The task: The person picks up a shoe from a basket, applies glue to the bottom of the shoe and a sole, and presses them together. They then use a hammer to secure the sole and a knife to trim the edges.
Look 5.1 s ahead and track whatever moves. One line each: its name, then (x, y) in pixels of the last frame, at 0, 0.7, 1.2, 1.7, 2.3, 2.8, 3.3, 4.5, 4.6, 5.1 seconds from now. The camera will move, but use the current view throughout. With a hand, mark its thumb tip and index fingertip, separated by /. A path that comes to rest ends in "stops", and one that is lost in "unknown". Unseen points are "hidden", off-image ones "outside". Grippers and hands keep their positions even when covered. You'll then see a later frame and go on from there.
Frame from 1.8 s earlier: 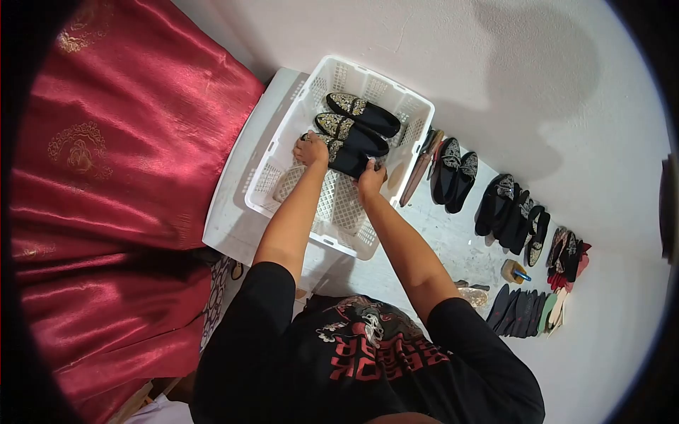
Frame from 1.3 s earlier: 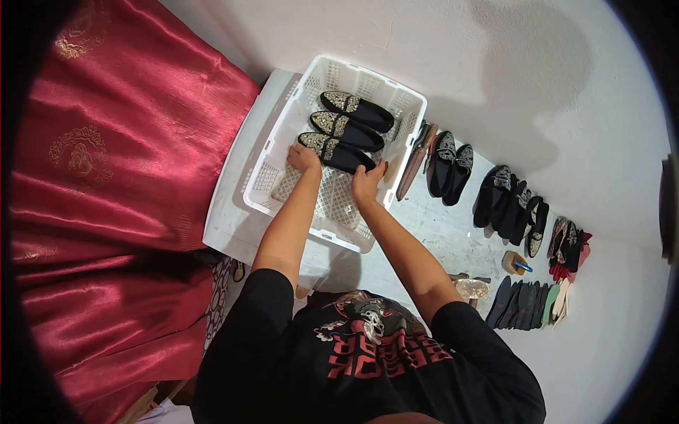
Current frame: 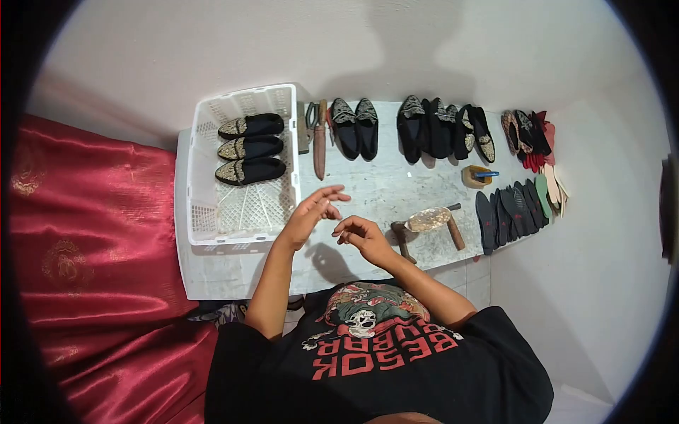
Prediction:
black loafer with silver patterned toe and no sole: (345, 129) (345, 129) (344, 128) (358, 140) (351, 180) (437, 184) (456, 205) (414, 218) stops
left hand: (332, 202)/(344, 190) (364, 226)/(364, 218) (333, 237)/(335, 230) (326, 207)/(337, 207) (363, 214)/(353, 200) (421, 213)/(410, 178) (428, 205)/(429, 196) (380, 218)/(374, 208) (377, 217)/(369, 206) (375, 231)/(375, 229)
right hand: (343, 236)/(337, 232) (407, 191)/(401, 187) (349, 172)/(353, 149) (350, 188)/(354, 167) (370, 203)/(370, 192) (467, 164)/(442, 168) (477, 195)/(463, 193) (434, 219)/(429, 214) (438, 218)/(436, 209) (442, 220)/(445, 202)

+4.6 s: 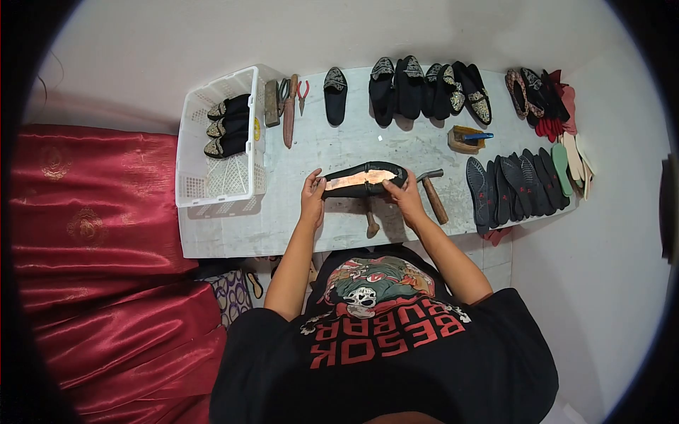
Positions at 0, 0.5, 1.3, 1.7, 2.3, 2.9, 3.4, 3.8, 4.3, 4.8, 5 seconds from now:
black rubber sole: (477, 195) (477, 195) (477, 195) (477, 195) (479, 184) (483, 191) (481, 188) (462, 186) (454, 183) (448, 180) (454, 181)
blue-handled glue brush: (475, 137) (475, 137) (475, 137) (475, 137) (475, 137) (475, 137) (475, 137) (475, 137) (471, 137) (493, 140) (494, 144)
left hand: (324, 179)/(321, 169) (322, 193)/(330, 193) (392, 226)/(395, 223) (430, 215)/(434, 211) (471, 197)/(465, 183) (474, 178)/(469, 171) (474, 165)/(479, 172) (455, 163)/(470, 169) (445, 162)/(463, 165) (439, 159)/(458, 162) (446, 160)/(466, 166)
right hand: (387, 179)/(391, 170) (390, 181)/(395, 161) (432, 204)/(448, 186) (437, 220)/(444, 206) (474, 207)/(484, 188) (488, 201)/(494, 184) (488, 200)/(488, 187) (476, 190)/(475, 182) (478, 130)/(474, 139) (500, 138)/(490, 138) (506, 146)/(494, 144)

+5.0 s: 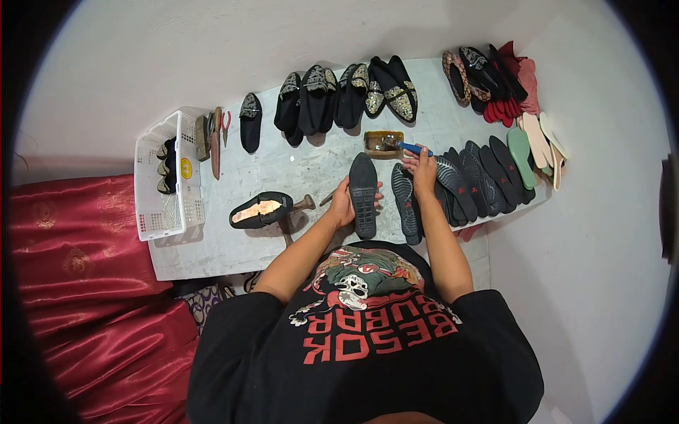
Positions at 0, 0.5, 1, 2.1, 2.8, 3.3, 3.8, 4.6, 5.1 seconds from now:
black rubber sole: (363, 195) (357, 197) (369, 196) (369, 197) (380, 195) (367, 189) (368, 184) (374, 184) (369, 186)
blue-handled glue brush: (407, 146) (414, 133) (422, 134) (399, 155) (413, 150) (389, 158) (388, 163) (394, 171) (389, 159)
left hand: (348, 175)/(374, 177) (340, 176)/(366, 177) (350, 176)/(376, 175) (356, 170)/(383, 176) (366, 169)/(393, 176) (358, 161)/(385, 168) (360, 161)/(387, 166) (364, 159)/(390, 166) (359, 164)/(385, 170)
right hand: (426, 146)/(414, 145) (429, 133)/(419, 131) (434, 134)/(428, 133) (398, 153)/(402, 147) (413, 149)/(418, 144) (389, 157)/(393, 149) (390, 158)/(394, 150) (395, 173)/(397, 160) (385, 168)/(386, 156)

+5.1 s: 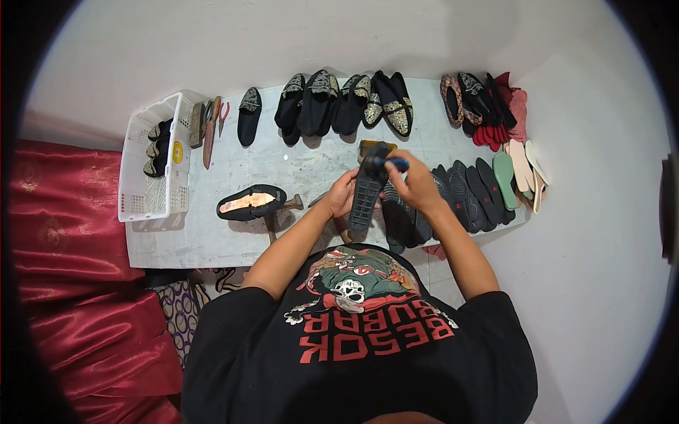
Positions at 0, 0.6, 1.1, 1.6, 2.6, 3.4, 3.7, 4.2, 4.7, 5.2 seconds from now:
black rubber sole: (367, 188) (358, 179) (358, 176) (358, 186) (361, 184) (360, 178) (360, 178) (356, 178) (357, 175) (362, 176)
blue-handled glue brush: (393, 162) (384, 144) (371, 163) (370, 163) (388, 142) (391, 161) (377, 173) (375, 170) (378, 170) (390, 151)
left hand: (356, 168)/(381, 176) (344, 161)/(371, 169) (344, 156)/(371, 164) (347, 166)/(372, 169) (348, 166)/(374, 167) (341, 156)/(369, 156) (343, 155)/(372, 157) (336, 154)/(365, 154) (335, 152)/(365, 153) (342, 152)/(373, 154)
right hand: (386, 171)/(388, 160) (381, 150)/(384, 139) (370, 169)/(372, 157) (367, 170)/(370, 156) (385, 143)/(388, 136) (391, 164)/(395, 157) (376, 177)/(379, 168) (374, 171)/(377, 162) (381, 172)/(383, 163) (390, 155)/(393, 147)

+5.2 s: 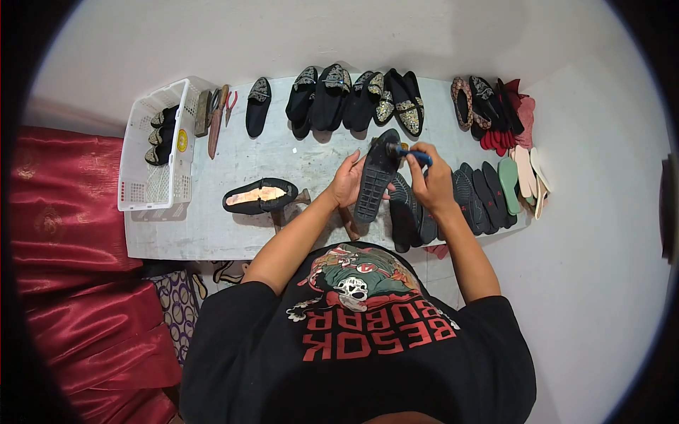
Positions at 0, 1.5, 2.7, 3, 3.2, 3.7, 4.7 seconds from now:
black rubber sole: (377, 175) (374, 169) (374, 159) (369, 152) (369, 154) (373, 149) (379, 156)
blue-handled glue brush: (411, 154) (413, 147) (386, 171) (380, 181) (411, 153) (407, 181) (413, 177)
left hand: (358, 150)/(388, 154) (341, 141)/(381, 144) (354, 140)/(382, 136) (349, 136)/(378, 133) (352, 138)/(381, 140) (355, 129)/(385, 132) (365, 131)/(394, 140)
right hand: (411, 158)/(414, 150) (416, 146)/(420, 142) (383, 174)/(386, 166) (377, 185)/(381, 176) (409, 156)/(413, 149) (406, 178)/(411, 172) (413, 175)/(417, 170)

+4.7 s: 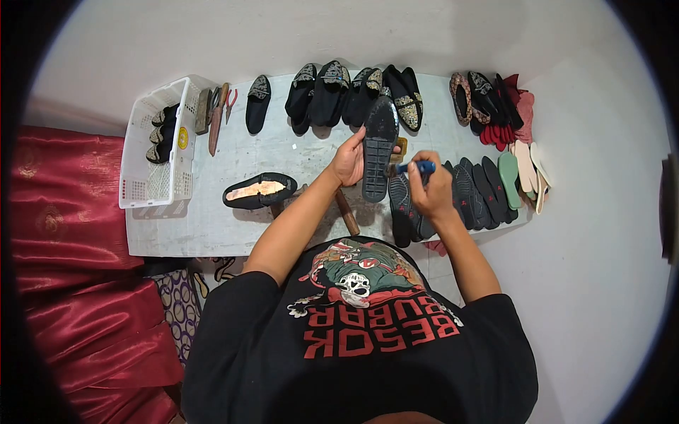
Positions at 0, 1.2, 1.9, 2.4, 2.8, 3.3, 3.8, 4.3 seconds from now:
black rubber sole: (378, 148) (376, 145) (376, 142) (374, 139) (370, 139) (350, 133) (368, 170) (395, 198)
blue-handled glue brush: (411, 167) (392, 181) (397, 167) (417, 178) (415, 172) (428, 147) (404, 151) (405, 150)
left hand: (363, 124)/(392, 132) (359, 124)/(387, 128) (355, 120)/(385, 124) (352, 119)/(378, 116) (349, 120)/(377, 117) (330, 117)/(353, 112) (366, 156)/(360, 139) (392, 210)/(397, 190)
right hand: (410, 165)/(415, 160) (388, 182)/(392, 173) (394, 170)/(399, 162) (416, 174)/(420, 170) (413, 171)/(418, 166) (430, 144)/(433, 144) (411, 146)/(412, 147) (405, 183)/(403, 184)

